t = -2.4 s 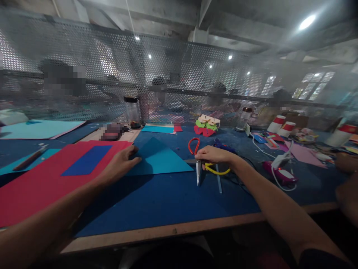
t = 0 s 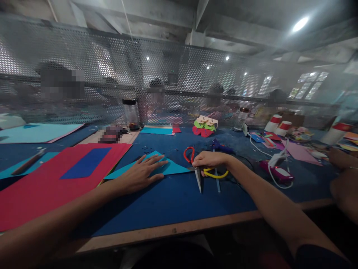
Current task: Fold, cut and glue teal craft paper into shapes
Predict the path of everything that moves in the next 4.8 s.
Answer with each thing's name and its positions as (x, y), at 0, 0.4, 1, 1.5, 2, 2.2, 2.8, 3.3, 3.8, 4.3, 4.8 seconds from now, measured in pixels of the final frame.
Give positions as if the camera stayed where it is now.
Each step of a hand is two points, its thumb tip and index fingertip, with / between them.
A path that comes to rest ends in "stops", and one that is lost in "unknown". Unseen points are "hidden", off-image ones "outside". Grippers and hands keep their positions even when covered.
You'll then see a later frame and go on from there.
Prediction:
left hand: (164, 176)/(169, 163) (164, 172)/(168, 163) (163, 171)/(168, 162) (164, 171)/(168, 163) (169, 171)/(175, 163) (169, 171)/(175, 164) (169, 171)/(175, 163) (165, 168)/(172, 159) (163, 169)/(169, 161) (162, 169)/(170, 161) (160, 166)/(167, 157)

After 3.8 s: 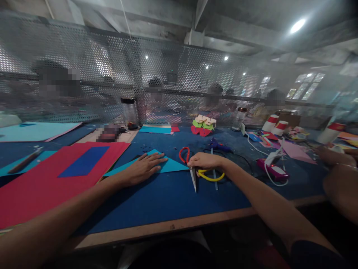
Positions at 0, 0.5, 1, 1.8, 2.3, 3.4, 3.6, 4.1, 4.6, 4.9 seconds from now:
folded teal paper sheet: (152, 162) (151, 162) (154, 163) (159, 163) (160, 163) (160, 164) (160, 164) stops
left hand: (161, 167)/(168, 160) (161, 167)/(168, 159) (158, 165)/(165, 156) (158, 164)/(161, 156) (159, 164)/(160, 155) (159, 164)/(161, 156) (159, 164)/(161, 156) (159, 164)/(164, 158) (160, 163)/(164, 157) (161, 167)/(166, 159)

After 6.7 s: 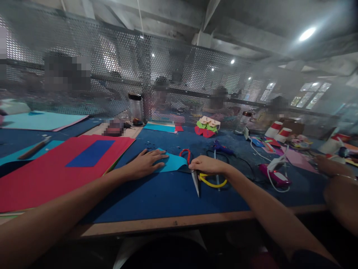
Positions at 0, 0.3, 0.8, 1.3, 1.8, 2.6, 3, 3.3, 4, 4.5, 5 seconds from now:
scissors with red and yellow handles: (195, 172) (195, 172) (194, 172) (193, 172) (191, 172) (189, 172) (189, 172) (188, 172) (186, 171) stops
right hand: (188, 167)/(199, 170) (187, 167)/(198, 169) (187, 167)/(198, 169) (186, 167)/(197, 170) (184, 167)/(195, 169) (183, 167)/(193, 169) (182, 167)/(192, 170) (181, 168)/(191, 170) (179, 167)/(190, 167) stops

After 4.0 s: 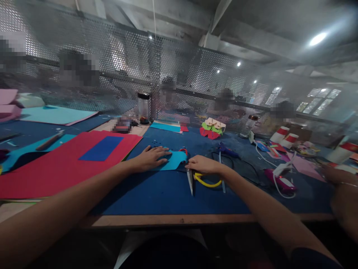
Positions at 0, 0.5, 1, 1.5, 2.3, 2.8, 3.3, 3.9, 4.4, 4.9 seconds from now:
folded teal paper sheet: (171, 161) (170, 161) (170, 161) (170, 162) (168, 161) (168, 161) (167, 161) (165, 161) stops
scissors with red and yellow handles: (191, 171) (190, 171) (190, 172) (190, 172) (187, 173) (186, 173) (185, 173) (185, 174) (185, 173) (182, 173)
right hand: (185, 166)/(196, 167) (184, 167)/(195, 167) (183, 167)/(194, 168) (183, 168)/(195, 169) (181, 168)/(193, 168) (180, 168)/(191, 169) (178, 168)/(190, 169) (178, 168)/(191, 170) (178, 168)/(190, 170) (175, 168)/(187, 169)

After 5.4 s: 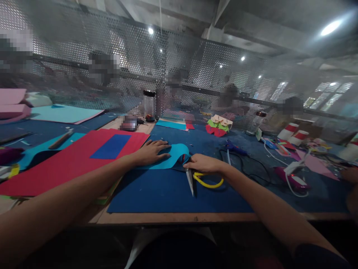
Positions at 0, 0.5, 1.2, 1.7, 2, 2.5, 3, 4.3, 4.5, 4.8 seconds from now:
scissors with red and yellow handles: (191, 170) (189, 171) (186, 170) (186, 171) (186, 171) (183, 170) (183, 170) (188, 171) stops
left hand: (170, 156)/(172, 146) (170, 156)/(172, 146) (170, 155)/(171, 146) (170, 155)/(171, 147) (167, 154)/(169, 143) (167, 155)/(169, 145) (167, 155)/(168, 145) (161, 161)/(168, 146) (150, 168)/(164, 148) (153, 169)/(166, 152)
right hand: (183, 166)/(196, 166) (182, 167)/(195, 167) (179, 166)/(191, 167) (179, 166)/(191, 168) (179, 166)/(190, 167) (177, 166)/(186, 167) (176, 166)/(189, 167) (181, 166)/(190, 168) (182, 166)/(192, 167) (184, 165)/(195, 166)

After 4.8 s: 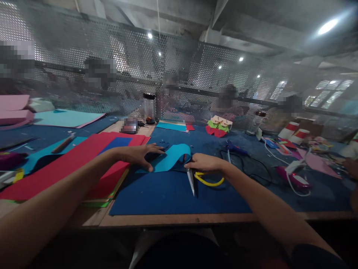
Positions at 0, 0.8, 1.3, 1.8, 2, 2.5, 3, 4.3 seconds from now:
left hand: (154, 171)/(166, 153) (145, 171)/(161, 157) (152, 170)/(164, 158) (165, 157)/(169, 153) (166, 159)/(170, 155) (163, 154)/(166, 151) (148, 171)/(154, 158) unknown

